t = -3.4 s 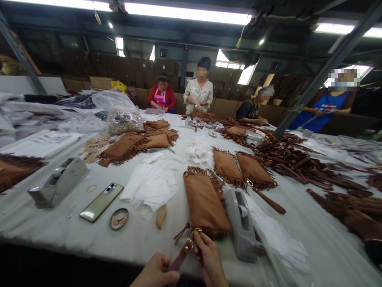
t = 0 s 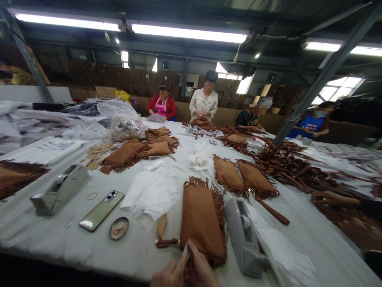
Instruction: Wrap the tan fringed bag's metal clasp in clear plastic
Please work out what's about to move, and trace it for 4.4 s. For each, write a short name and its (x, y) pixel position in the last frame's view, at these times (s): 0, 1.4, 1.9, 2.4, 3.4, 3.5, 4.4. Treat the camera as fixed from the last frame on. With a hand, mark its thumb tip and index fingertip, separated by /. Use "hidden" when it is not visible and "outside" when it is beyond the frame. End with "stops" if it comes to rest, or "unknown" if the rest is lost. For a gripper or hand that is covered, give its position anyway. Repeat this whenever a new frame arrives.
left hand: (177, 268)/(186, 252) (184, 261)/(180, 274) unknown
right hand: (187, 238)/(183, 255) (265, 245)/(261, 246) (272, 255)/(268, 256) (258, 280)/(255, 286) (183, 261)/(186, 279) (183, 261)/(186, 278) (189, 259)/(190, 282)

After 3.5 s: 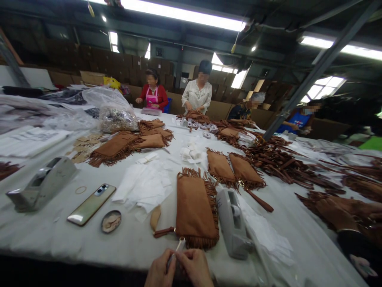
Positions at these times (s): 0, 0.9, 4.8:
left hand: (176, 255)/(179, 261) (178, 248)/(176, 258) (155, 213)/(156, 217)

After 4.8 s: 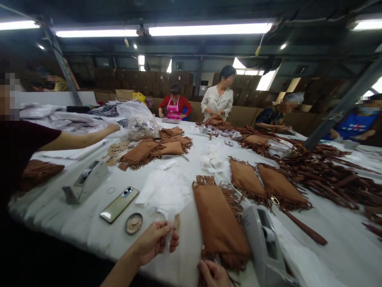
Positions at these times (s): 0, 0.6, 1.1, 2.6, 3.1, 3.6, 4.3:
small clear plastic sleeve: (169, 234) outside outside outside outside outside outside
left hand: (174, 223)/(175, 227) outside outside outside outside unknown

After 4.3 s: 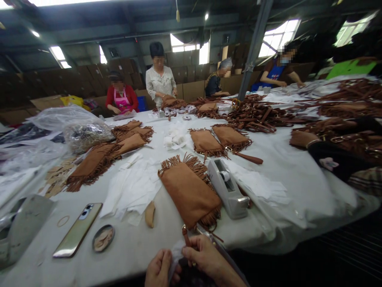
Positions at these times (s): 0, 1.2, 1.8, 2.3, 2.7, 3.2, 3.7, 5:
tan fringed bag: (189, 192) (189, 193) (188, 197) (186, 201) (185, 203) (184, 204) (184, 207) (186, 207)
small clear plastic sleeve: (176, 255) (176, 266) (175, 275) (175, 271) (170, 275) (169, 286) outside (184, 260)
left hand: (170, 247)/(175, 263) (177, 269)/(176, 278) (177, 271)/outside (177, 258)/(180, 275) (177, 248)/(181, 264) (180, 251)/(180, 264) (181, 252)/(176, 256) (178, 281)/(186, 255)
right hand: (182, 249)/(185, 258) (177, 243)/(177, 248) (185, 231)/(182, 241) (180, 236)/(176, 243) (178, 240)/(183, 257) (182, 242)/(185, 265) (178, 252)/(184, 272) (181, 253)/(186, 266)

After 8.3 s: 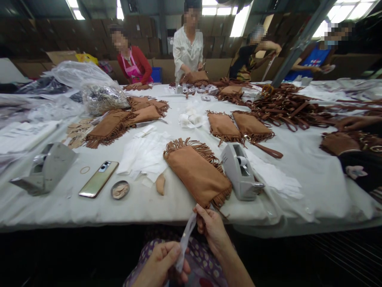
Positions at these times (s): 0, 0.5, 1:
small clear plastic sleeve: (186, 238) (181, 250) (157, 267)
left hand: (182, 244)/(185, 260) (173, 268)/(179, 277) (148, 272)/(146, 280)
right hand: (197, 204)/(194, 212) (193, 212)/(190, 216) (175, 264)/(167, 249)

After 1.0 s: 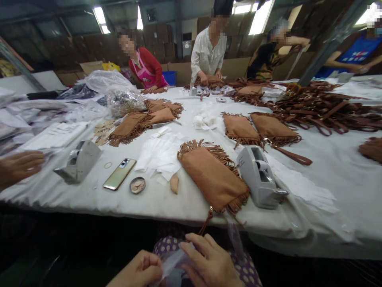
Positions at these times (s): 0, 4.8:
left hand: (163, 267)/(160, 274) (164, 149)/(162, 155)

